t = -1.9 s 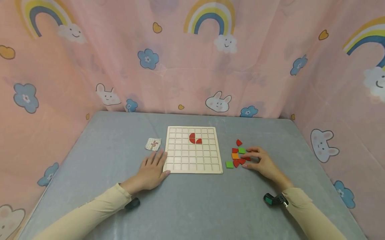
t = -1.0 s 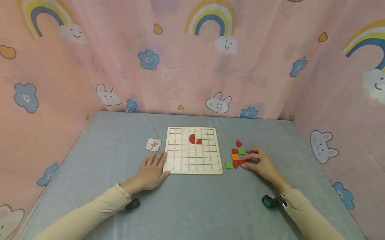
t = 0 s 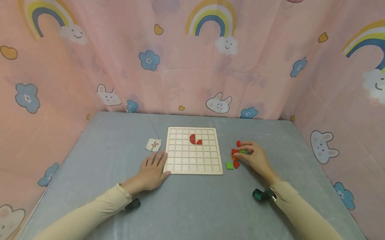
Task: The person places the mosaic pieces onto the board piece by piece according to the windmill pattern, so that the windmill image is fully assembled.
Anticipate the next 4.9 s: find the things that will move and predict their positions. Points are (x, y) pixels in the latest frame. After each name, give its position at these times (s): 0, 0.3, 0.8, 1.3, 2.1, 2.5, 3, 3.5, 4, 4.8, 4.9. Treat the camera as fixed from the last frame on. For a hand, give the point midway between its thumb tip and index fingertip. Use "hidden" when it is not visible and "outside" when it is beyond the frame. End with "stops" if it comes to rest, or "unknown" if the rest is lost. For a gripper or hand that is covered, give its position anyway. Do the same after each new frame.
red quarter-circle mosaic piece: (236, 155) (227, 148) (216, 144) (208, 142) stops
right hand: (240, 152) (233, 149) (222, 145) (214, 143) (212, 142) (211, 142) (211, 142) (212, 141) stops

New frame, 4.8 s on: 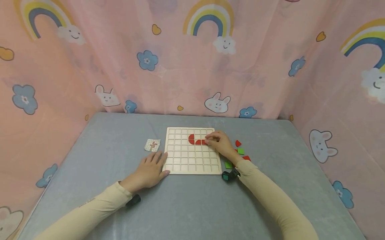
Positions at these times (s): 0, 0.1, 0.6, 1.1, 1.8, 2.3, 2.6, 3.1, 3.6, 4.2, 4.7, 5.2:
red quarter-circle mosaic piece: (238, 143) (238, 143) (238, 143) (238, 143) (238, 144) (238, 143) (238, 143) (238, 142) (236, 141) (224, 140) (211, 141) (198, 144)
right hand: (211, 139) (211, 139) (212, 138) (225, 133) (242, 140) (243, 143) (243, 144) (243, 144) (242, 143) (231, 141) (218, 141) (204, 144)

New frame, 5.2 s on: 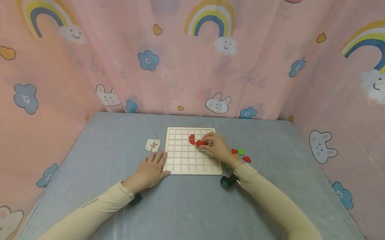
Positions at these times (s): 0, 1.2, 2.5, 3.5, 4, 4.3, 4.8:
red quarter-circle mosaic piece: (199, 144) (186, 147) stops
right hand: (205, 144) (191, 147) (191, 147) (191, 147) (191, 146) (192, 146) (195, 146)

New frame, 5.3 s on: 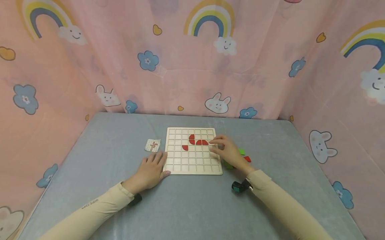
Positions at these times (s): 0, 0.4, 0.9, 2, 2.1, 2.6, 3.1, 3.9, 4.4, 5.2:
red quarter-circle mosaic piece: (234, 151) (234, 151) (234, 151) (233, 151) (233, 151) (234, 151) (234, 150) (234, 150) (234, 149) (225, 148)
right hand: (214, 145) (234, 146) (239, 149) (237, 150) (237, 150) (237, 150) (238, 150) (238, 149) (237, 149) (229, 148)

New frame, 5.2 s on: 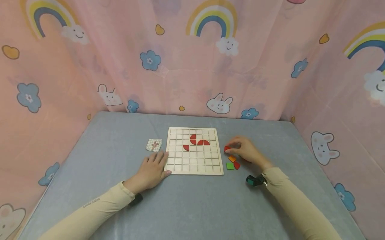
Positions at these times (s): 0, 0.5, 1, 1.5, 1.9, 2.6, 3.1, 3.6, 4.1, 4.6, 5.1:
red quarter-circle mosaic piece: (227, 149) (217, 150) (209, 150) (203, 149) (197, 148) (193, 147) stops
right hand: (230, 149) (220, 151) (213, 151) (206, 150) (200, 148) (197, 148) (197, 147) (197, 148) (197, 147) (198, 147) (208, 145)

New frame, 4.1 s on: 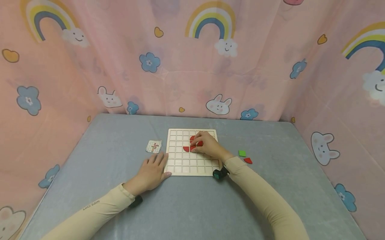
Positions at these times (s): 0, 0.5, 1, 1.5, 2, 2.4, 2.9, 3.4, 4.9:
red quarter-circle mosaic piece: (248, 161) (248, 161) (248, 161) (248, 161) (248, 161) (248, 160) (249, 156) (248, 154) (224, 152)
right hand: (196, 149) (197, 148) (207, 146) (229, 149) (248, 157) (252, 159) (254, 156) (255, 152) (227, 150)

